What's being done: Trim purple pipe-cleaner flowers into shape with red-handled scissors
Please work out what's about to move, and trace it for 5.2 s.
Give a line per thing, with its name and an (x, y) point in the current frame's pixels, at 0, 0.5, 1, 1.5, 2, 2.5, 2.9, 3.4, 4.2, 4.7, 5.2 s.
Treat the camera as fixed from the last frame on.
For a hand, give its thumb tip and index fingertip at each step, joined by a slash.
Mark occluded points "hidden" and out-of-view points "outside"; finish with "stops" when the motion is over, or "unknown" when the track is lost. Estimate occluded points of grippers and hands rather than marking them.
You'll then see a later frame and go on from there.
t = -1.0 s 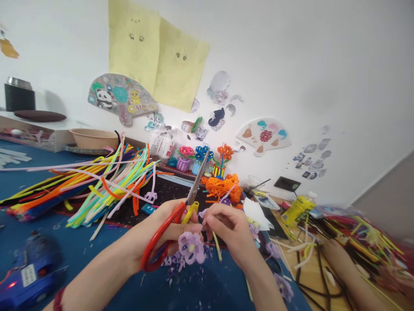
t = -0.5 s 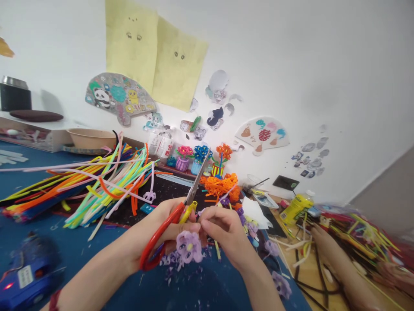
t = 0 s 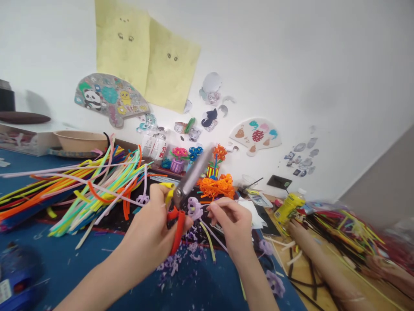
red-handled scissors: (189, 222) (199, 230) (193, 226) (190, 227) (188, 227) (187, 224) (174, 204) (175, 205) (169, 202) (174, 207) (184, 220)
purple pipe-cleaner flower: (194, 208) (200, 203) (197, 204) (196, 206) (196, 206) (198, 204) (181, 241) (173, 253) (170, 252) (180, 227) (186, 207)
right hand: (212, 206)/(209, 212) (217, 207)/(216, 207) (216, 212)/(214, 212) (216, 214)/(215, 216) (215, 215)/(213, 214) (217, 208)/(215, 213) (199, 231)/(200, 240) (186, 251)/(186, 259) (177, 236)/(173, 242) (189, 218)/(187, 221) (200, 211)/(198, 213)

